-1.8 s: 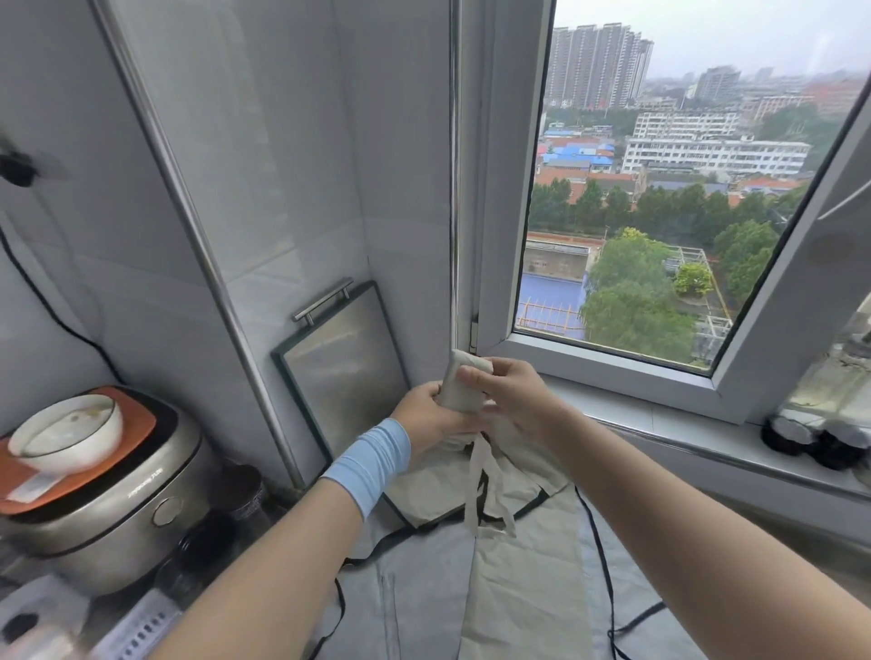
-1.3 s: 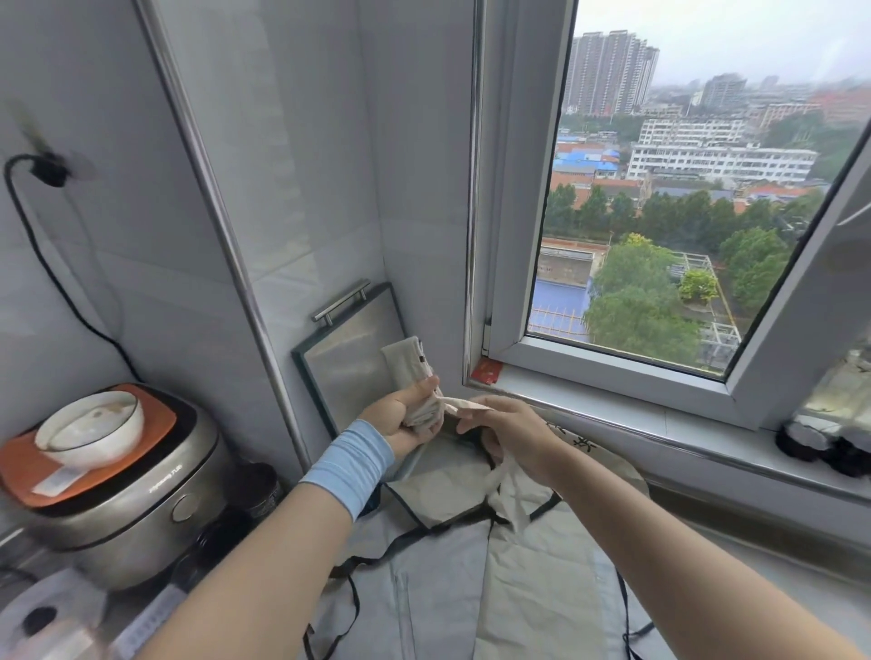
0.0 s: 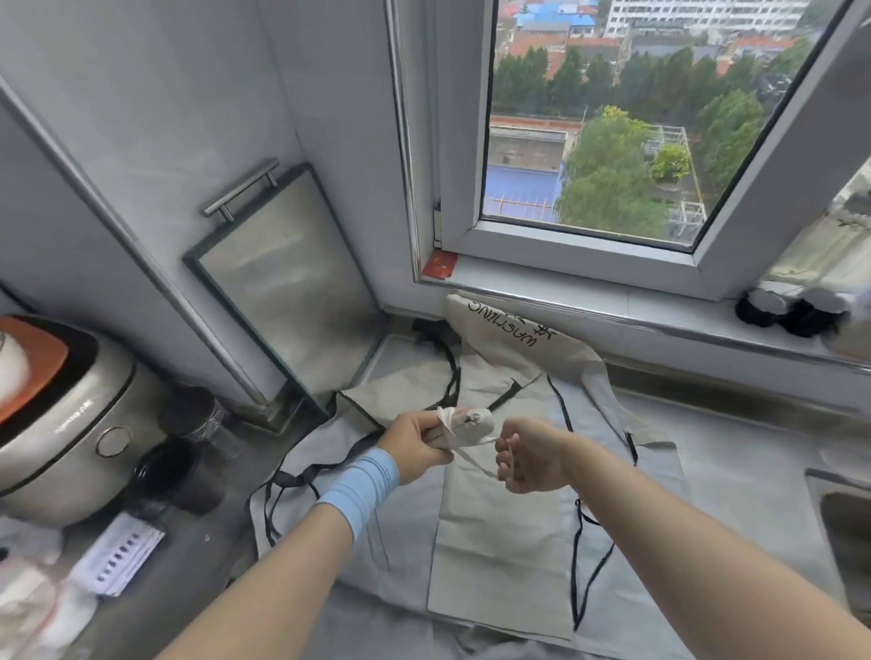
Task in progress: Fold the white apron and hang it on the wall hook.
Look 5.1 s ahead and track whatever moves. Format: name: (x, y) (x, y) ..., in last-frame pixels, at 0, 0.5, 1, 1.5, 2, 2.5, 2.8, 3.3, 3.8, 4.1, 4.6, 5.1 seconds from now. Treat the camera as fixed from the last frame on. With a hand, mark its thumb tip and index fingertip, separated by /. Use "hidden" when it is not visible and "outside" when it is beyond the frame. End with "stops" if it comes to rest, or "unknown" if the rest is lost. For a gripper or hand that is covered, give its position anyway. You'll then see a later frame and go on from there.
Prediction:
white apron: (460, 429) (472, 458) (482, 490) (482, 491) (475, 494) (477, 484) (487, 495) (436, 466) (381, 460) (357, 433) (356, 260) outside
left hand: (447, 463)/(465, 426) (459, 473)/(468, 455) (476, 491)/(491, 481) (478, 486)/(484, 485) (477, 481)/(478, 482) (480, 483)/(472, 453) (479, 501)/(475, 491) (439, 464)/(440, 461) (390, 442)/(402, 432) (370, 371)/(380, 399) (352, 202)/(355, 224) outside
right hand: (502, 447)/(504, 448) (486, 444)/(489, 462) (496, 492)/(489, 496) (488, 486)/(485, 492) (484, 486)/(487, 484) (502, 508)/(498, 485) (480, 454)/(490, 457) (441, 417)/(439, 432) (371, 362)/(379, 403) (361, 345)/(359, 358) (340, 151)/(345, 171) outside

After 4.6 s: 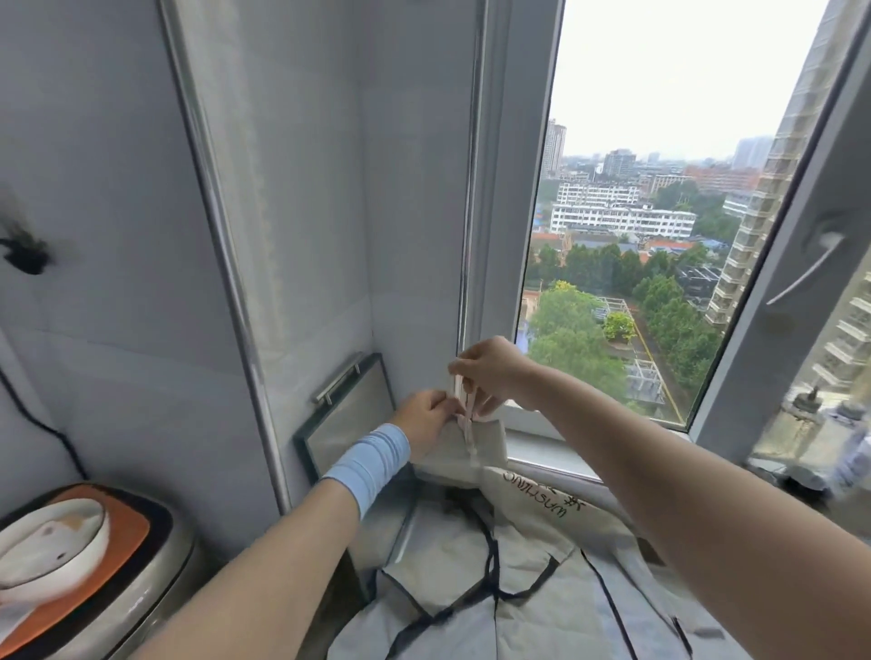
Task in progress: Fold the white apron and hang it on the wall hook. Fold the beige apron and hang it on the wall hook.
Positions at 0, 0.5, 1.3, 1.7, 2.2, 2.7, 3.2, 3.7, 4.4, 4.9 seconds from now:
white apron: (464, 449) (444, 212) (421, 46) (422, 90) (422, 120) (429, 117) (424, 126) (413, 128) hidden hidden
beige apron with black straps: (547, 610) (547, 610) (547, 610) (547, 610) (547, 610) (547, 610) (547, 610) (547, 610) (547, 610) (583, 641)
left hand: (454, 401)/(459, 419) (418, 167)/(422, 158) outside (415, 50)/(416, 48) (410, 92)/(417, 109) (411, 95)/(413, 99) (424, 132)/(411, 104) (438, 212)/(440, 209) (514, 614)/(514, 608) outside
right hand: (453, 368)/(454, 381) (450, 136)/(439, 144) outside (439, 36)/(431, 49) (444, 91)/(428, 94) (449, 91)/(436, 76) (456, 139)/(442, 121) (447, 212)/(438, 202) (543, 642)/(538, 627) outside

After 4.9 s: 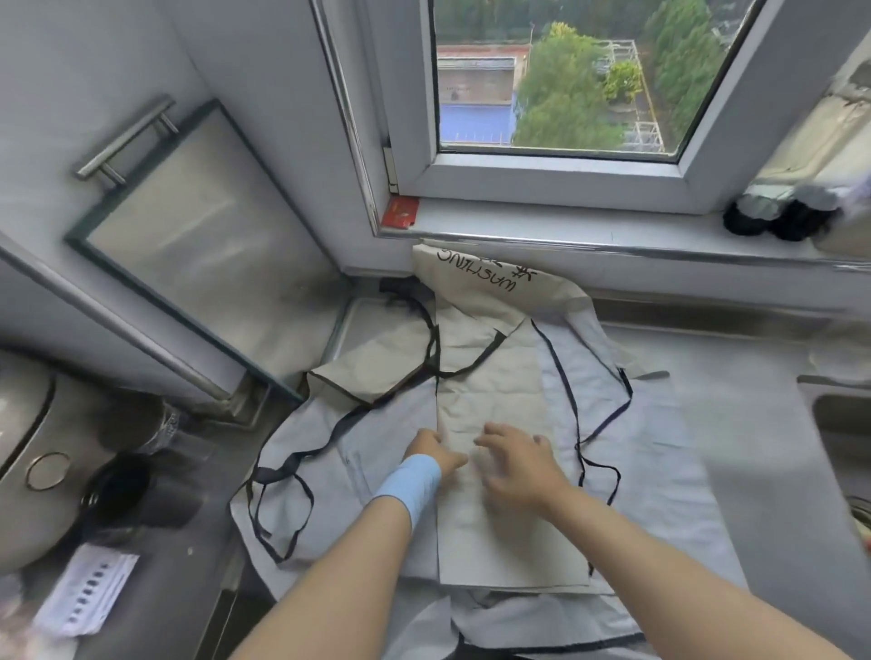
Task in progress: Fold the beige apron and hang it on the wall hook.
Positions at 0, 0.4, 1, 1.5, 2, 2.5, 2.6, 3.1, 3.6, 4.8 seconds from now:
beige apron with black straps: (498, 422) (513, 440) (544, 500) (592, 472) (569, 437) (618, 474) (591, 466) (564, 442) (622, 465) (523, 450)
left hand: (466, 457)/(440, 440) (471, 467)/(438, 434) (563, 450)/(571, 382) (592, 356)/(599, 327) (653, 479)/(646, 451) (609, 441)/(595, 443) (562, 467)/(539, 469) (681, 445)/(676, 441) (621, 396)/(620, 406) (473, 411)/(481, 390)
right hand: (486, 474)/(477, 433) (558, 453)/(564, 430) (556, 435)/(570, 448) (701, 344)/(677, 342) (710, 473)/(713, 465) (705, 467)/(715, 461) (724, 455)/(728, 428) (725, 437)/(713, 424) (707, 382)/(695, 388) (530, 376)/(522, 379)

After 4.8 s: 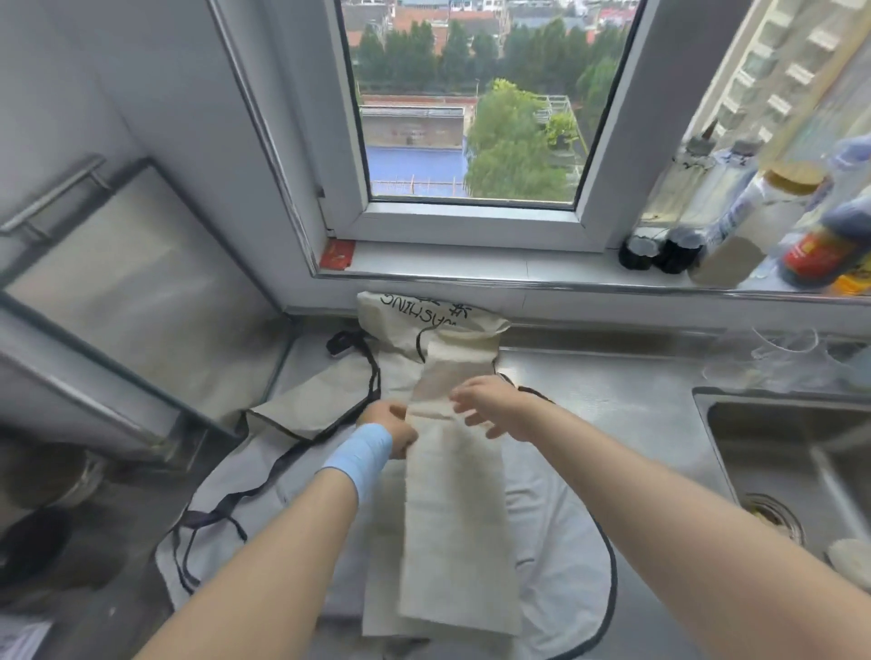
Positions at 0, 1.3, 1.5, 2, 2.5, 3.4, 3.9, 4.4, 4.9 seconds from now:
beige apron with black straps: (452, 469) (475, 539) (476, 533) (466, 472) (466, 460) (459, 427) (464, 438) (474, 434) (466, 448)
left hand: (407, 437)/(415, 416) (429, 608)/(404, 609) (432, 538)/(418, 542) (396, 391)/(420, 374) (422, 378)/(429, 367) (397, 271)/(388, 265) (474, 351)/(482, 353) (496, 329)/(497, 338) (470, 348)/(448, 331)
right hand: (456, 400)/(451, 404) (553, 601)/(559, 603) (541, 514)/(534, 507) (493, 366)/(468, 364) (478, 343)/(471, 346) (484, 278)/(472, 286) (522, 378)/(517, 375) (501, 381)/(508, 370) (514, 391)/(517, 374)

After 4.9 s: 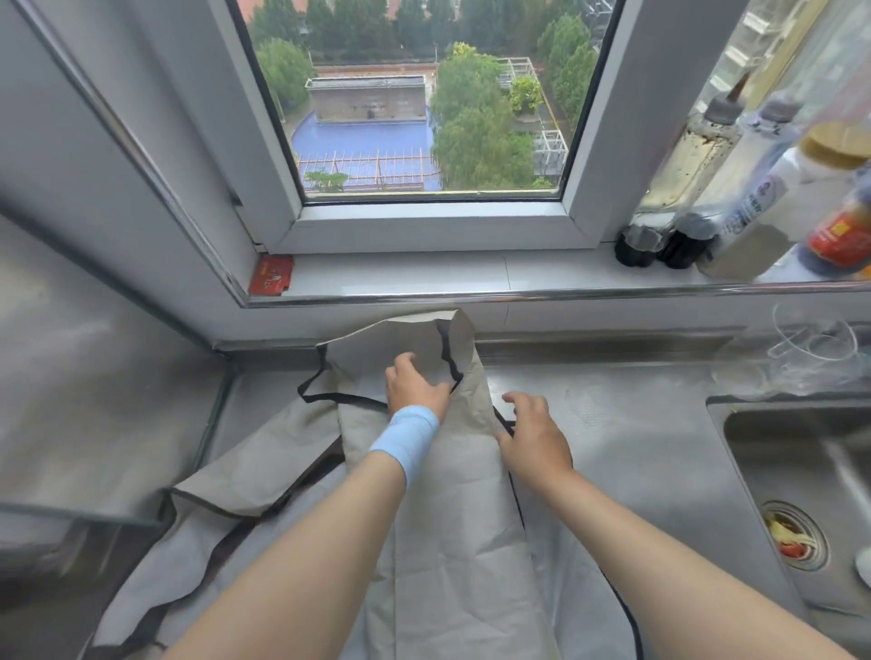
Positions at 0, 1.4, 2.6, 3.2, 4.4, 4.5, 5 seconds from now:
beige apron with black straps: (449, 510) (464, 624) outside (466, 549) (438, 501) (439, 494) (437, 487)
left hand: (445, 384)/(417, 362) outside outside (443, 556)/(450, 512) (412, 340)/(404, 332) (427, 362)/(418, 372) (341, 256)/(326, 206)
right hand: (502, 431)/(503, 407) outside outside (514, 485)/(505, 469) (418, 279)/(414, 280) (411, 273)/(406, 274) (437, 261)/(420, 286)

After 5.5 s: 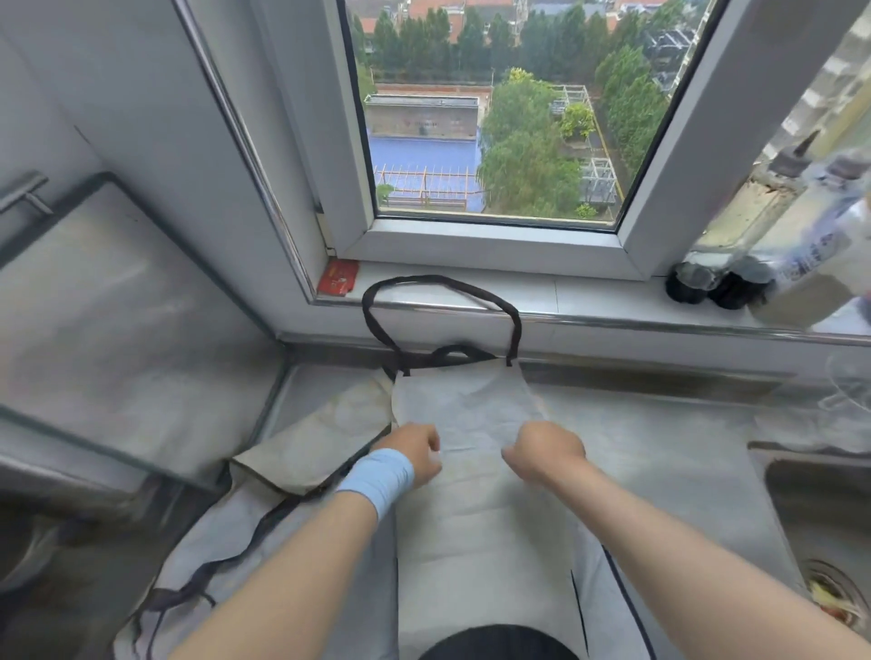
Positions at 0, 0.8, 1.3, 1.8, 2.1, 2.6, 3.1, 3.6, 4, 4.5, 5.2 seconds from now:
beige apron with black straps: (479, 517) (483, 506) (483, 508) (484, 528) (483, 532) (493, 634) (468, 586) (458, 546) (442, 557) (444, 563) (458, 573)
left hand: (433, 459)/(435, 447) (467, 529)/(468, 488) (489, 639)/(477, 611) outside/(468, 595) outside/(460, 617) outside (402, 550)/(394, 534) (457, 547)/(441, 494) (427, 564)/(413, 501) (454, 655)/(430, 587) (421, 566)/(399, 555)
right hand: (517, 447)/(521, 453) (520, 485)/(513, 439) (524, 629)/(509, 587) (541, 633)/(537, 629) outside outside (526, 520)/(526, 519) (489, 484)/(491, 461) (458, 545)/(458, 495) (494, 647)/(475, 586) (504, 535)/(513, 545)

